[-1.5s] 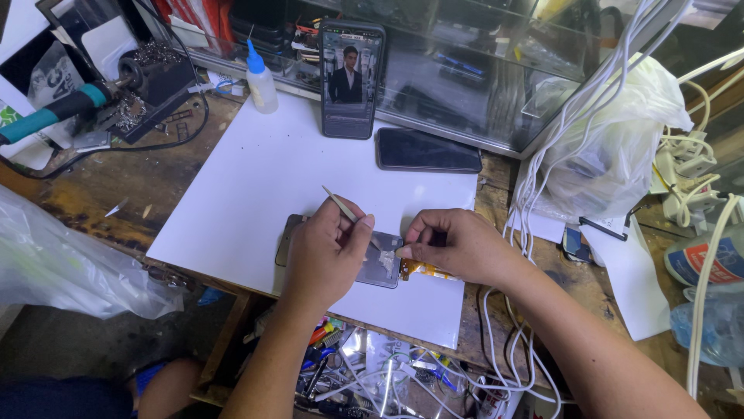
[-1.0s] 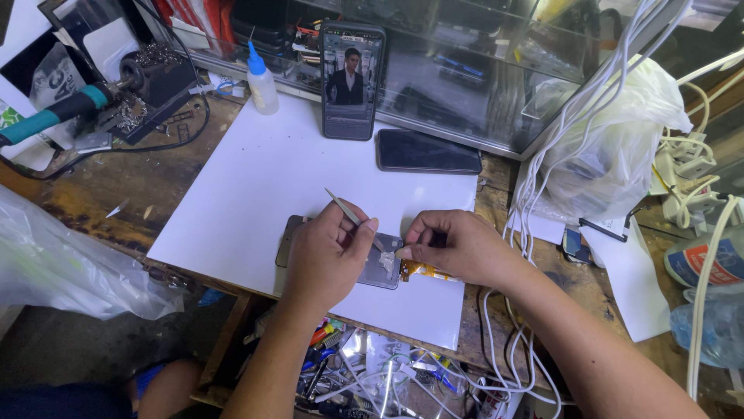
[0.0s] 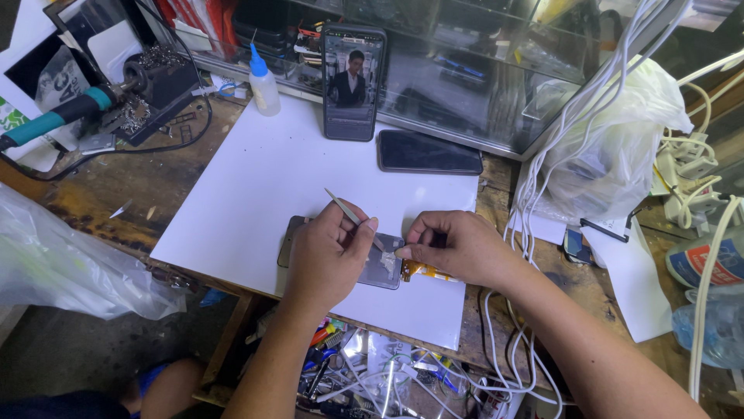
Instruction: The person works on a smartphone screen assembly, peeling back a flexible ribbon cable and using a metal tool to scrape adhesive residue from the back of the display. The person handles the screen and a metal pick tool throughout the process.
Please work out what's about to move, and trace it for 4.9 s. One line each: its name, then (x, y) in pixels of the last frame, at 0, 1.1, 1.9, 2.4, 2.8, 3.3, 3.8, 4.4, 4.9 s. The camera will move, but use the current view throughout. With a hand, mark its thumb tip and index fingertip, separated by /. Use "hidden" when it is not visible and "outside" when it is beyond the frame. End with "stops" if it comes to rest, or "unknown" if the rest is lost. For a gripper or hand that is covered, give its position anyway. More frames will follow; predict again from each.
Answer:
right hand: (403, 256)/(415, 252) (402, 256)/(416, 252) (403, 256)/(417, 255) (402, 257)/(417, 254) (403, 258)/(416, 254) (401, 257)/(416, 253) (403, 257)/(417, 253) (401, 256)/(416, 252) (402, 253)/(430, 260)

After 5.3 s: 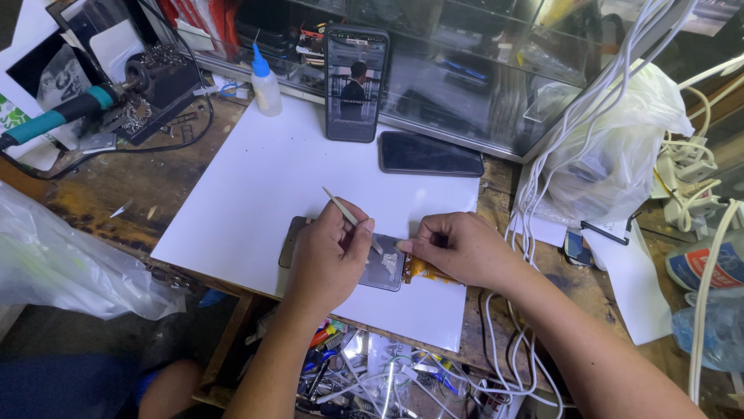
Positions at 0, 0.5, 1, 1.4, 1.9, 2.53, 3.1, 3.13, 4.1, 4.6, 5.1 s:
right hand: (403, 249)/(432, 260) (403, 248)/(431, 256) (408, 242)/(425, 251) (409, 244)/(418, 244) (407, 245)/(413, 241) stops

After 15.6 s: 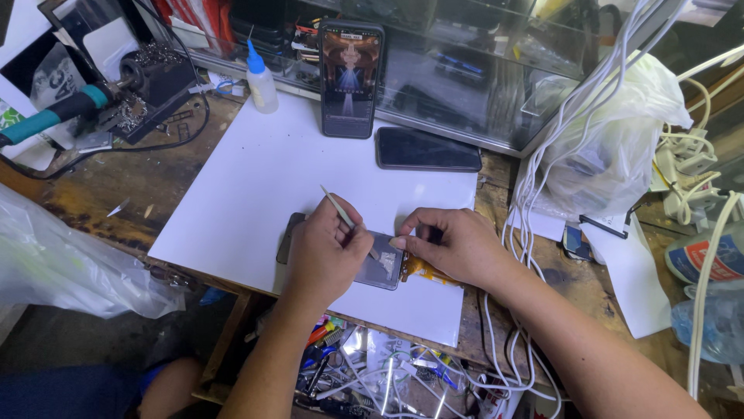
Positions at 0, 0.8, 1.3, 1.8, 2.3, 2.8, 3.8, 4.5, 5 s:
slim metal scraping tool: (348, 221) (351, 225) (352, 226) (352, 226) (352, 226) (353, 225) (353, 227) (347, 219) (352, 256)
right hand: (398, 245)/(407, 235) (399, 246)/(408, 236) (399, 246)/(408, 237) (398, 247)/(409, 237) (398, 247)/(409, 237) (398, 248)/(409, 238) (398, 247)/(410, 240) (397, 246)/(415, 243) (396, 248)/(422, 250)

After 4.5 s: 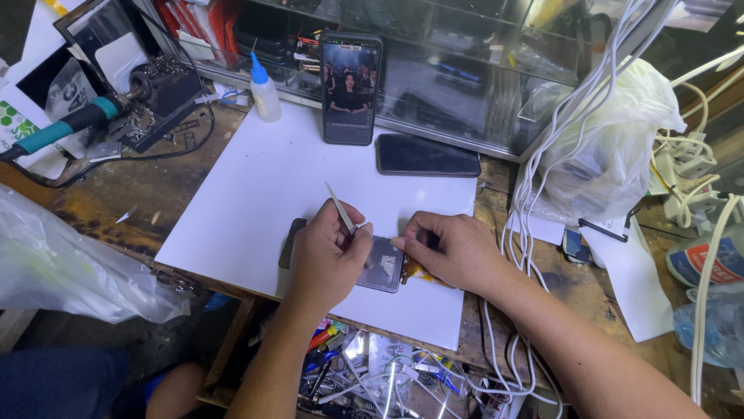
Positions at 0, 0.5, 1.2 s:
slim metal scraping tool: (346, 219) (351, 256) (346, 262)

